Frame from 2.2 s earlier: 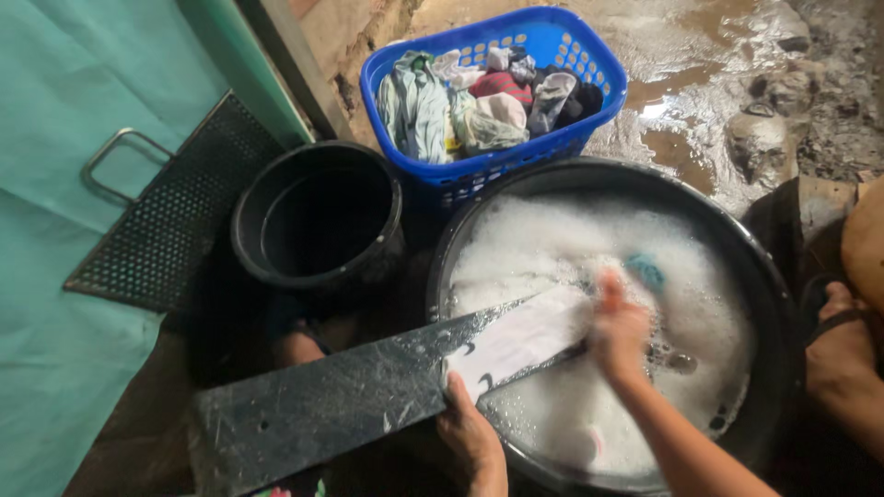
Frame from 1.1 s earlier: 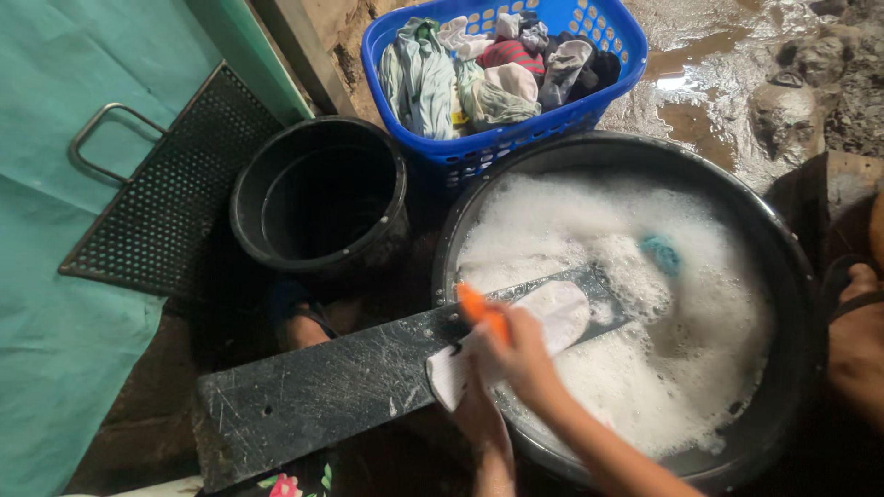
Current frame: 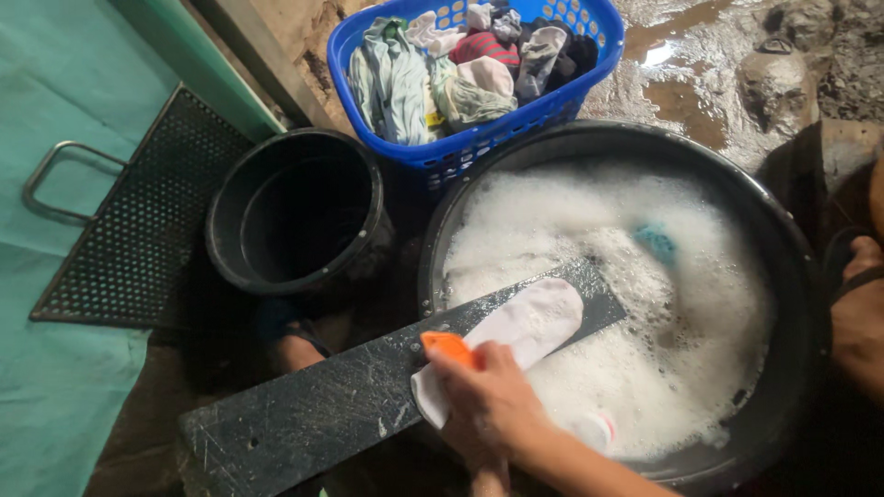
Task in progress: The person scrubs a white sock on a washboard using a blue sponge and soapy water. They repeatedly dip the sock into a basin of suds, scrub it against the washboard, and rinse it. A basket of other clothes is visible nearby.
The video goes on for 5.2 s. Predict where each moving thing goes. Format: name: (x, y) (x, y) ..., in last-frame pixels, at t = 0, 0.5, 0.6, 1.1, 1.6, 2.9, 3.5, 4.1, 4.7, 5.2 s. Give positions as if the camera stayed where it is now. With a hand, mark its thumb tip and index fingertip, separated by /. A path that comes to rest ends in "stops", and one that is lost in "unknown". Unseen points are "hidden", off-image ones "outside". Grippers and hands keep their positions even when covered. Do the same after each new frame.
white sock: (503, 340) (504, 338) (492, 346) (498, 345) (506, 345) (459, 353) (465, 351) (476, 365) (447, 362) (462, 358)
orange scrub brush: (450, 352) (450, 352) (503, 312) (555, 275) hidden (681, 314) (679, 314) (677, 313) (519, 318) (631, 263)
left hand: (445, 372)/(443, 368) (444, 377)/(443, 367) (443, 376)/(440, 369) (444, 379)/(440, 374) (442, 394)/(446, 411) (532, 392)/(543, 334) (505, 382)/(552, 341) (519, 422)/(522, 359) (480, 427)/(507, 374) (485, 423)/(521, 360)
right hand: (480, 374)/(454, 341) (462, 375)/(438, 343) (504, 336)/(478, 306) (545, 299)/(549, 285) (636, 299)/(643, 279) (550, 288)/(552, 277) (650, 321)/(678, 301) (648, 315)/(671, 316) (509, 350)/(505, 312) (608, 285)/(599, 260)

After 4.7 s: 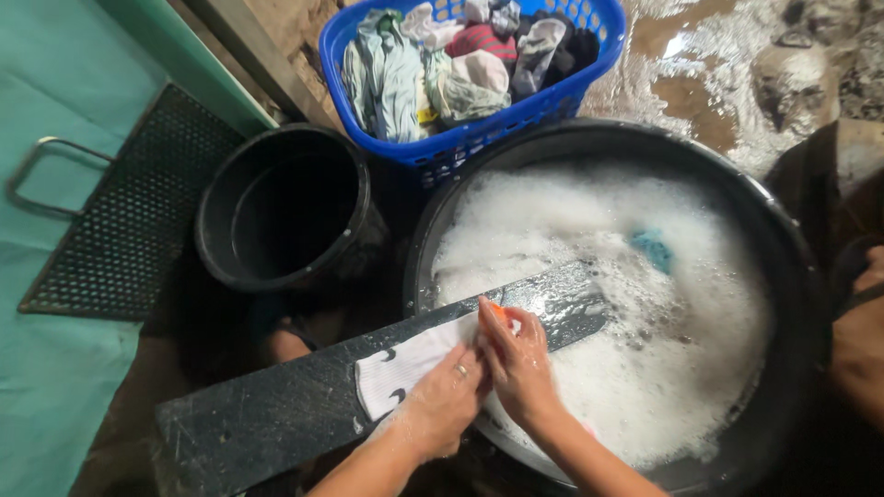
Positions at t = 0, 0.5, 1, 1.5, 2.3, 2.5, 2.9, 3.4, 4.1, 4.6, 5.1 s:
white sock: (428, 358) (441, 355) (441, 352) (439, 350) (439, 365) (441, 373) (440, 375) (435, 374) (448, 370) (435, 372) (419, 369)
orange scrub brush: (497, 316) (620, 261) (543, 295) (628, 272) (633, 322) (569, 313) (500, 325) (490, 331) (574, 280) (500, 345) (472, 365)
left hand: (459, 422)/(487, 371) (461, 419)/(498, 358) (466, 416)/(501, 359) (470, 432)/(503, 358) (482, 338)/(468, 315) (466, 357)/(461, 321) (467, 357)/(458, 322) (465, 347)/(452, 318) (466, 343)/(455, 316) (467, 346)/(464, 317) (458, 341)/(448, 317)
right hand: (490, 347)/(486, 309) (598, 283)/(589, 258) (552, 306)/(542, 278) (611, 293)/(616, 257) (613, 334)/(633, 317) (561, 335)/(568, 291) (485, 332)/(489, 300) (488, 337)/(478, 311) (581, 299)/(570, 271) (513, 358)/(508, 321) (477, 350)/(474, 316)

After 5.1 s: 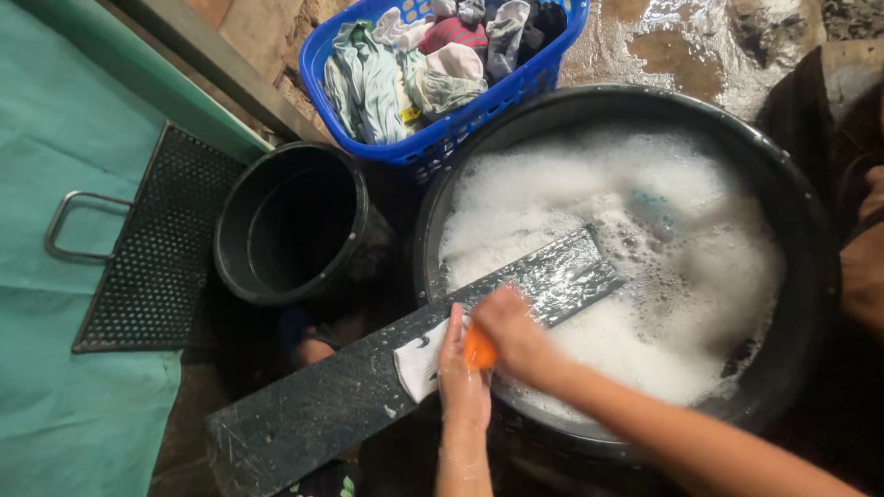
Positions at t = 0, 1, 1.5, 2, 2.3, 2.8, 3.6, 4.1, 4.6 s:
white sock: (434, 359) (463, 349) (455, 350) (462, 347) (459, 347) (467, 343) (497, 319) (538, 379) (478, 334)
orange scrub brush: (479, 347) (590, 285) (506, 297) (634, 277) (549, 291) (510, 298) (603, 296) (702, 293) (702, 293)
left hand: (466, 327)/(455, 307) (484, 329)/(475, 317) (475, 332)/(468, 298) (489, 330)/(477, 307) (480, 325)/(475, 327) (473, 331)/(478, 297) (389, 321)/(403, 271) (503, 316)/(530, 326) (397, 342)/(396, 335)
right hand: (486, 333)/(476, 301) (584, 301)/(591, 275) (503, 319)/(515, 271) (634, 294)/(655, 264) (558, 298)/(557, 277) (505, 339)/(521, 287) (553, 265)/(524, 257) (491, 300)/(510, 338) (556, 284)/(553, 286)

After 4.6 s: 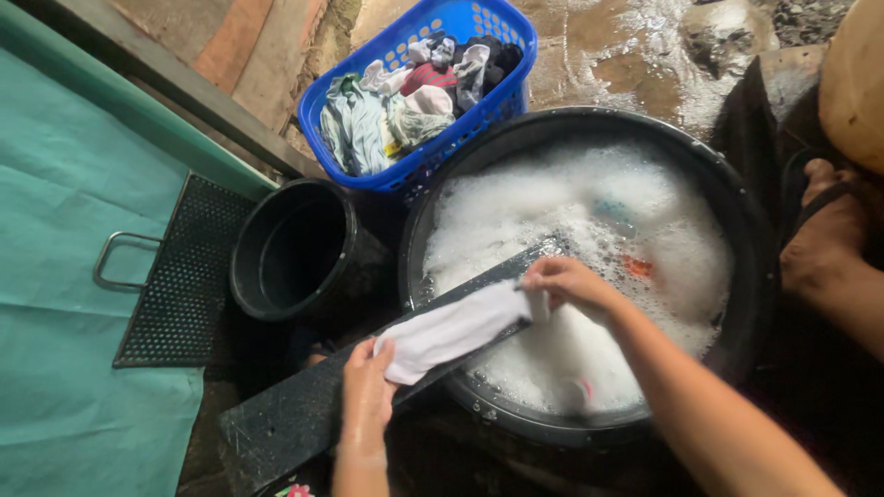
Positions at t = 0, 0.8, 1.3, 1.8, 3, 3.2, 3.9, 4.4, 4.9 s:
white sock: (456, 329) (463, 321) (469, 320) (462, 326) (443, 330) (449, 332) (467, 337) (480, 341) (485, 338)
blue sponge: (613, 213) (613, 213) (613, 213) (613, 213) (519, 256) (519, 252) (640, 227) stops
left hand: (389, 339)/(390, 335) (390, 343)/(381, 315) (510, 382)/(504, 318) (464, 357)/(495, 322) (477, 344)/(489, 320) (474, 349)/(487, 322) (440, 389)/(447, 359) (397, 348)/(407, 358) (432, 374)/(415, 349)
right hand: (532, 284)/(531, 287) (604, 287)/(607, 276) (642, 265)/(646, 242) (632, 212)/(653, 189) (523, 290)/(518, 268) (518, 298)/(511, 267) (547, 321)/(520, 278) (551, 292)/(545, 289) (482, 331)/(470, 319)

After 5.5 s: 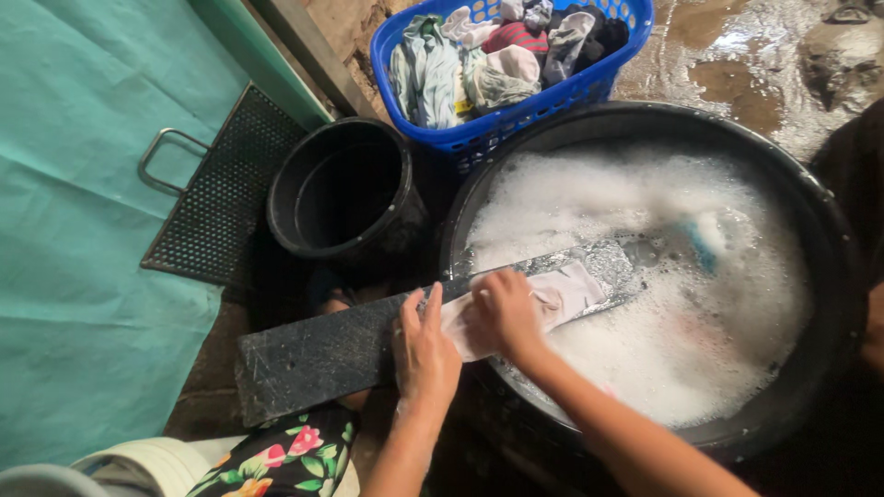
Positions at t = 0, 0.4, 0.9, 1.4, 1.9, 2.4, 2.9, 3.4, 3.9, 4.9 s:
white sock: (522, 308) (514, 307) (508, 311) (523, 306) (521, 299) (517, 280) (505, 282) (504, 295) (512, 295) (472, 309)
left hand: (440, 330)/(438, 288) (510, 347)/(495, 304) (514, 374)/(511, 324) (450, 307)/(438, 305) (443, 303)/(443, 295) (503, 331)/(504, 306) (499, 333)/(496, 319) (468, 281)/(459, 283) (490, 325)/(506, 303) (496, 333)/(452, 360)
right hand: (482, 302)/(480, 293) (530, 307)/(522, 299) (544, 269)/(547, 267) (457, 382)/(467, 311) (467, 354)/(464, 315) (545, 213)/(524, 207) (608, 260)/(599, 259) (574, 288)/(581, 272) (531, 284)/(532, 248) (636, 295)/(634, 282)

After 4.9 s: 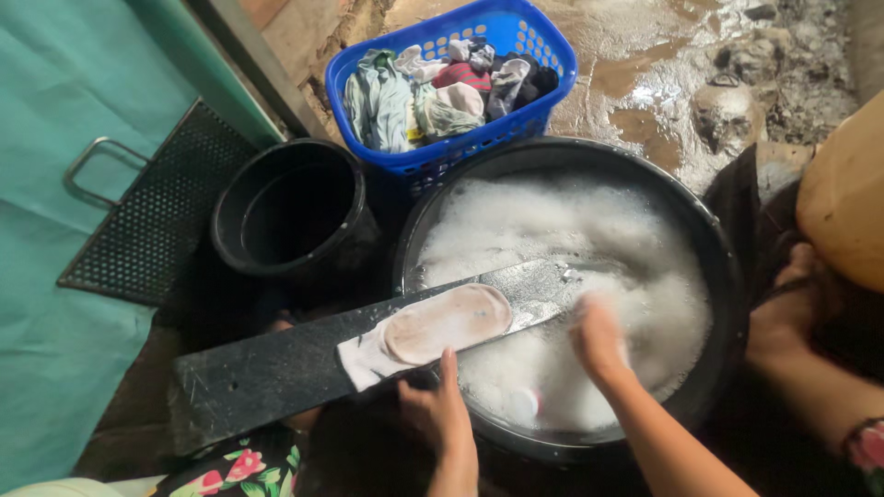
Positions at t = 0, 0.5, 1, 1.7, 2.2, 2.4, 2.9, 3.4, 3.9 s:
small bottle with red label: (524, 403) hidden hidden (500, 303) (490, 287) (465, 294) (502, 278) (516, 294) (585, 343)
left hand: (449, 355)/(404, 386) (430, 338)/(424, 350) (429, 338)/(422, 349) (431, 339)/(436, 352) (433, 338)/(438, 365) (434, 341)/(444, 352) (432, 338)/(440, 359) (426, 337)/(427, 357) (428, 336)/(436, 360)
right hand: (575, 317)/(572, 305) (579, 410)/(588, 400) (583, 413)/(594, 409) (498, 323)/(504, 287) (471, 301)/(482, 276) (466, 305)/(467, 277) (484, 291)/(495, 266) (494, 303)/(507, 279) (582, 322)/(581, 322)

